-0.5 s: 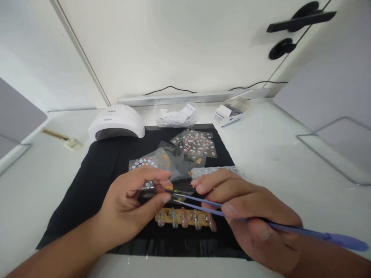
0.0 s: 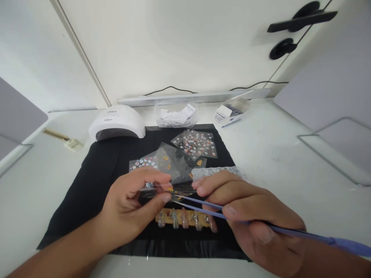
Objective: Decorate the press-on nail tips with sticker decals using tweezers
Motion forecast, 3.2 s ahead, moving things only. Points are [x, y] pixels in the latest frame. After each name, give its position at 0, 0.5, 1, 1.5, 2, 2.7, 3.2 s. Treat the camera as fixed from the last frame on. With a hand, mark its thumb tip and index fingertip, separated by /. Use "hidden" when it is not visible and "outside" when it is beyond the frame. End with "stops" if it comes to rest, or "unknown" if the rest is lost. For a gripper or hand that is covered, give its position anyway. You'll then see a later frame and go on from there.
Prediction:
purple tweezers: [264, 225] [265, 227] [263, 225] [256, 217] [254, 220] [256, 219] [245, 224]
clear sticker sheet with gold decals: [173, 189] [173, 189] [173, 189] [174, 192] [174, 198] [176, 202] [176, 202]
left hand: [167, 192]/[173, 184] [167, 192]/[175, 182] [167, 191]/[171, 179] [167, 192]/[177, 187] [169, 199]/[179, 198] [167, 203]/[177, 203] [170, 204]/[179, 197]
right hand: [256, 233]/[223, 217] [257, 233]/[221, 217] [252, 231]/[222, 216] [252, 222]/[220, 209] [256, 228]/[221, 212] [267, 235]/[226, 217] [258, 243]/[219, 219]

